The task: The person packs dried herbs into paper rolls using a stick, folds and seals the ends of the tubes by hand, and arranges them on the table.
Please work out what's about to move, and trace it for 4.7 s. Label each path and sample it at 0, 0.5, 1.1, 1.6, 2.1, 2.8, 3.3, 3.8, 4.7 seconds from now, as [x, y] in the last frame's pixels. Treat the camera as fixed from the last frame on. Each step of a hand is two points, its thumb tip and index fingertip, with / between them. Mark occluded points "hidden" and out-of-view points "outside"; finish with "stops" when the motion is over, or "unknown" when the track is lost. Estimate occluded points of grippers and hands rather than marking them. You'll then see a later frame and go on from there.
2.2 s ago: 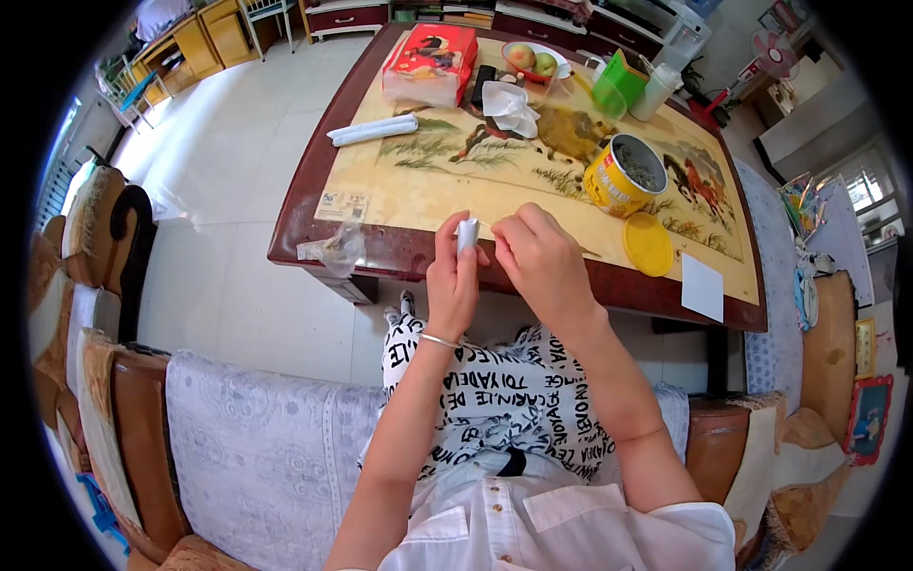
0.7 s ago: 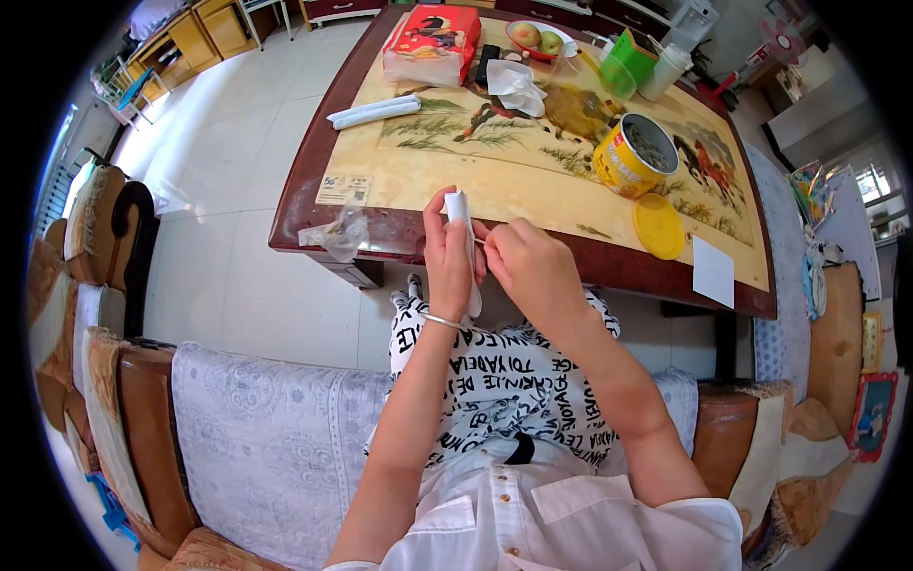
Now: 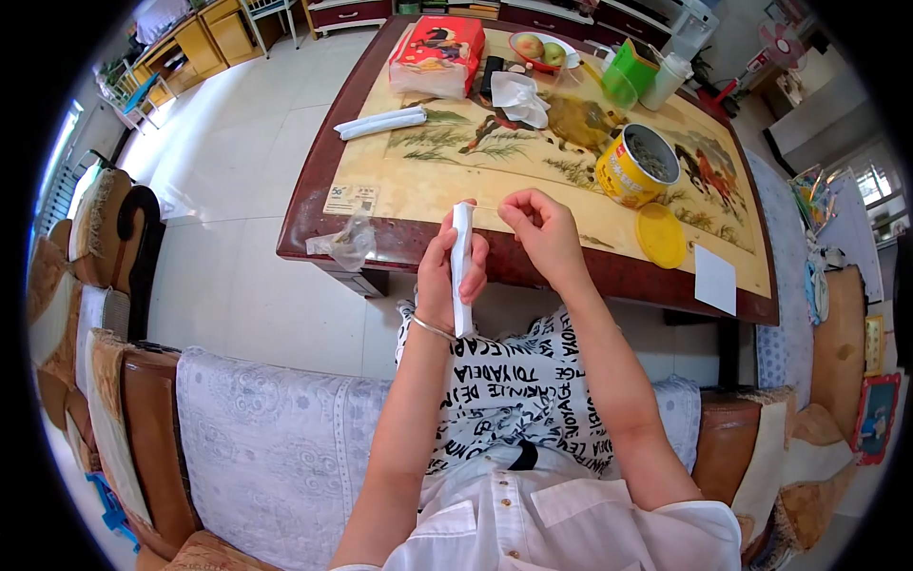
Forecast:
thin wooden stick: [494, 210] [485, 228] [493, 230] [486, 249] [483, 266] [484, 292] [477, 255] [473, 245] [480, 248]
left hand: [451, 229]/[470, 203] [452, 231]/[475, 206] [462, 229]/[472, 205] [465, 232]/[464, 206] [461, 231]/[458, 207] [454, 231]/[450, 212] [455, 231]/[453, 212] [436, 228]/[446, 210] [451, 230]/[454, 211]
right hand: [503, 211]/[505, 211] [496, 223]/[496, 225] [515, 232]/[520, 228] [501, 256]/[509, 254] [493, 277]/[505, 273] [501, 297]/[506, 292] [496, 261]/[501, 256] [489, 254]/[486, 254] [498, 257]/[505, 255]

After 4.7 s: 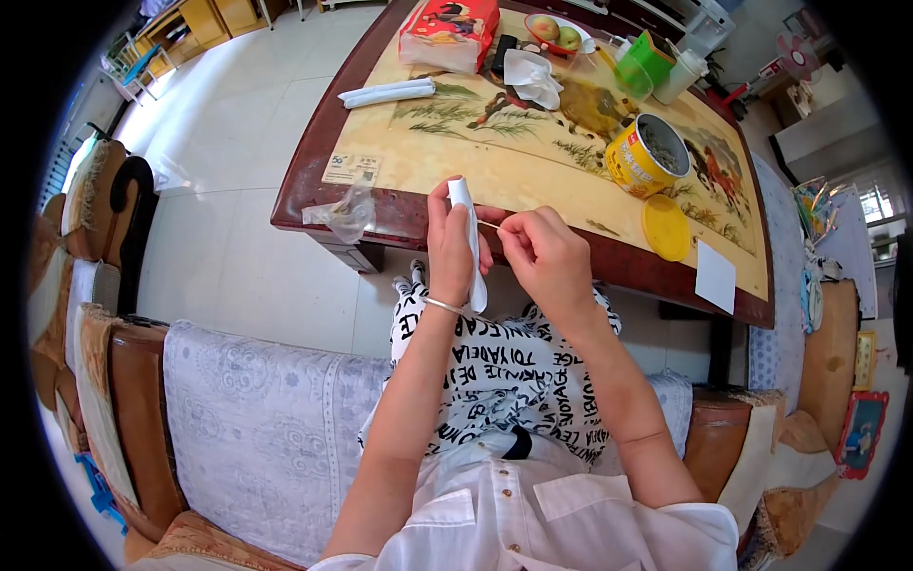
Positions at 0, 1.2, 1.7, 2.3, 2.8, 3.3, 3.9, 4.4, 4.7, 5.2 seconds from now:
white paper roll: [472, 244] [485, 249] [488, 250] [489, 250] [491, 249] [482, 246] [475, 244] [464, 241] [461, 242] [484, 282]
thin wooden stick: [489, 224] [498, 212] [506, 210] [506, 209] [505, 218] [495, 271] [496, 278] [484, 280] [478, 276] [378, 219]
left hand: [459, 203]/[462, 185] [477, 212]/[477, 186] [482, 213]/[482, 186] [484, 212]/[486, 187] [485, 213]/[485, 185] [473, 208]/[474, 183] [461, 205]/[458, 184] [446, 202]/[443, 184] [443, 201]/[440, 186] [469, 206]/[458, 187]
right hand: [508, 235]/[515, 233] [515, 212]/[520, 208] [523, 217]/[531, 210] [520, 213]/[528, 205] [522, 228]/[530, 227] [516, 282]/[519, 280] [514, 288]/[522, 286] [507, 290]/[512, 289] [508, 293]/[506, 291] [400, 214]/[403, 208]

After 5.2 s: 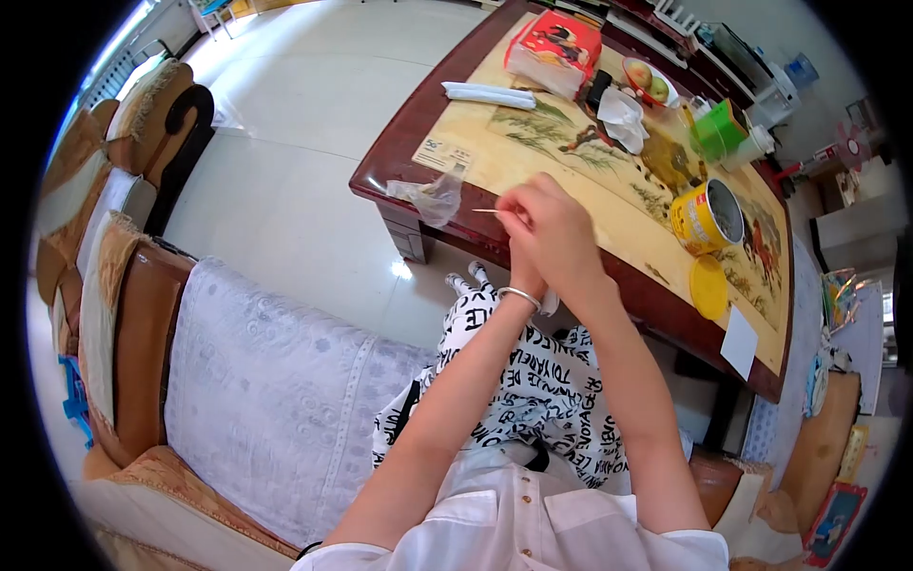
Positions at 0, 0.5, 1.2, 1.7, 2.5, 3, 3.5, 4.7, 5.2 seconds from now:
white paper roll: [549, 297] [541, 219] [543, 219] [542, 219] [546, 300] [545, 284] [542, 281] [525, 244] [541, 251]
thin wooden stick: [486, 211] [430, 188] [429, 193] [426, 186] [457, 168] [470, 166] [472, 171] hidden [562, 258]
small clear plastic bag: [429, 197] [429, 197] [421, 204] [417, 200] [444, 178] [445, 174] [448, 176] [444, 193] [444, 193]
left hand: [554, 223]/[546, 203] [542, 213]/[539, 199] [542, 213]/[539, 199] [544, 212]/[537, 200] [545, 226]/[552, 236] [540, 209]/[537, 199] [530, 201]/[531, 195] [516, 203]/[517, 195] [535, 211]/[532, 197]
right hand: [509, 213]/[513, 208] [446, 187]/[450, 185] [446, 188]/[451, 188] [437, 187]/[443, 185] [470, 169]/[473, 171] [485, 163]/[488, 165] [480, 168]/[487, 168] [517, 177]/[513, 179] [573, 271]/[580, 269]

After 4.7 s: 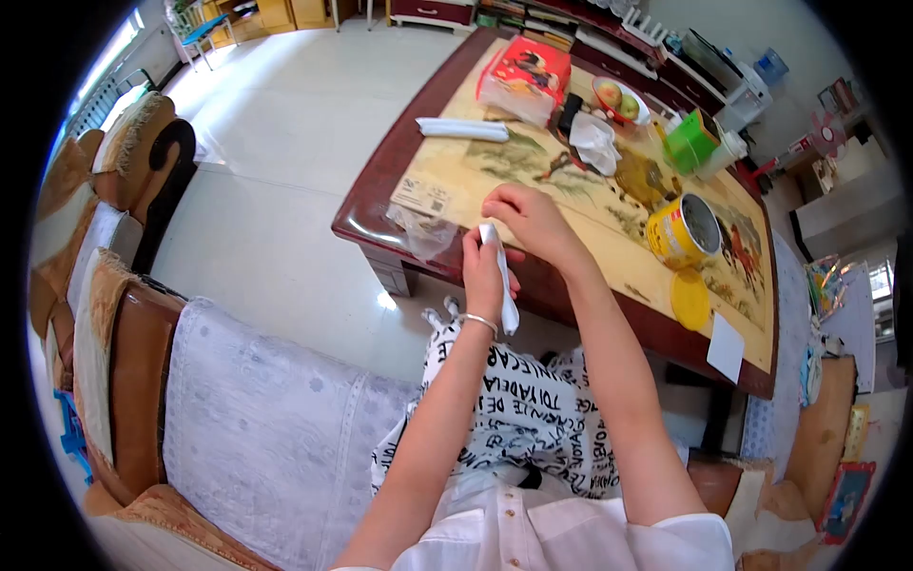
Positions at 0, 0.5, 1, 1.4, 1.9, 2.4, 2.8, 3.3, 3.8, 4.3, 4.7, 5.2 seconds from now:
white paper roll: [502, 278] [518, 283] [516, 281] [517, 282] [518, 281] [519, 282] [520, 282] [527, 284] [527, 282] [530, 281] [529, 281] [488, 273]
thin wooden stick: hidden [538, 292] [535, 298] [541, 321] [541, 326] [539, 313] [534, 296] [544, 270] [547, 279] [724, 233] hidden hidden
left hand: [491, 239]/[493, 230] [510, 246]/[506, 231] [507, 244]/[502, 227] [508, 246]/[503, 230] [507, 245]/[501, 230] [508, 245]/[502, 229] [510, 244]/[505, 227] [522, 247]/[518, 226] [520, 245]/[516, 225] [525, 246]/[523, 224] [520, 246]/[513, 226] [466, 242]/[462, 223]
right hand: [490, 215]/[487, 217] [549, 303]/[556, 301] [543, 311]/[550, 312] [555, 335]/[559, 333] [554, 342]/[556, 340] [552, 324]/[557, 321] [546, 305]/[552, 302] [558, 272]/[561, 270] [559, 276]/[573, 278] [733, 246]/[732, 247] [551, 222]/[553, 217] [508, 240]/[506, 232]

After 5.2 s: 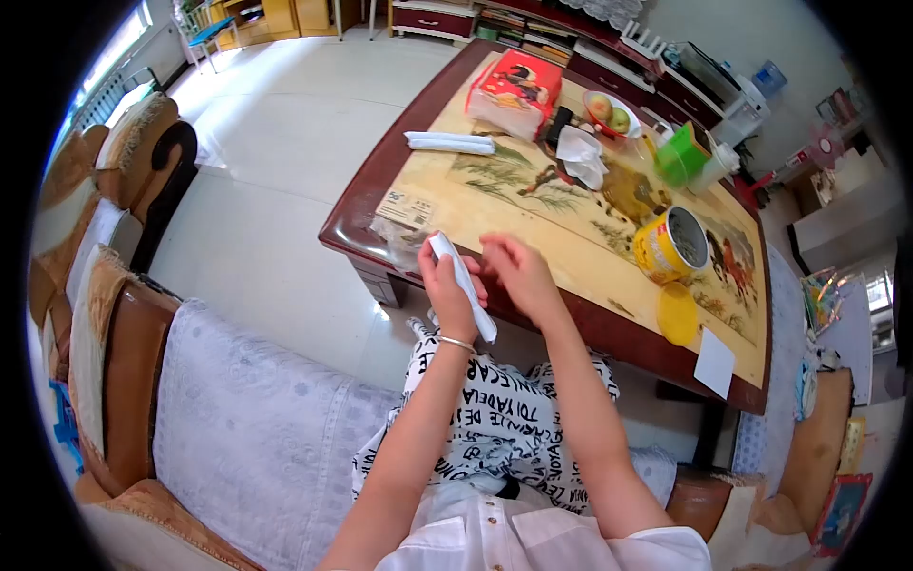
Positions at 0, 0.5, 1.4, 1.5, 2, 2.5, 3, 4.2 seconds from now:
white paper roll: [465, 285] [522, 323] [559, 401] [554, 403] [538, 420] [530, 415] [542, 419] [543, 411]
left hand: [444, 255]/[441, 236] [517, 294]/[502, 265] [532, 336]/[552, 360] [524, 332]/[544, 357] [505, 346]/[529, 371] [499, 340]/[523, 369] [511, 333]/[528, 358] [554, 338]/[554, 357]
right hand: [486, 253]/[485, 246] [528, 360]/[537, 339] [547, 416]/[559, 410] [546, 419]/[560, 413] [538, 430]/[532, 440] [527, 428]/[522, 434] [554, 421]/[540, 445] [539, 394]/[530, 425]

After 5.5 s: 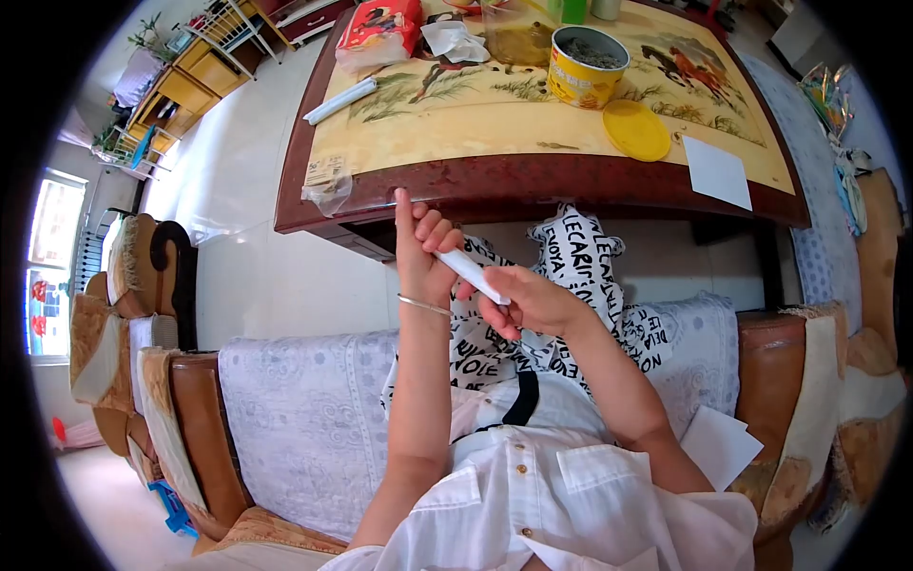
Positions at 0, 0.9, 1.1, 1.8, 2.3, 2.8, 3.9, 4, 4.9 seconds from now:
white paper roll: [461, 266] [437, 254] [430, 249] [435, 244] [426, 214] [401, 147] [399, 149] stops
left hand: [391, 194]/[412, 215] [368, 210]/[404, 234] [354, 223]/[403, 236] [371, 219]/[440, 212] [363, 189]/[417, 178] [341, 130]/[391, 114] [345, 127]/[400, 112] [346, 128]/[401, 113] [346, 134]/[405, 119]
right hand: [483, 276]/[467, 302] [479, 284]/[472, 267] [480, 287]/[474, 266] [457, 264]/[455, 253] [602, 34]/[604, 36] [463, 139]/[483, 104] [492, 96]/[490, 95] [482, 97]/[476, 93] [420, 157]/[423, 150]

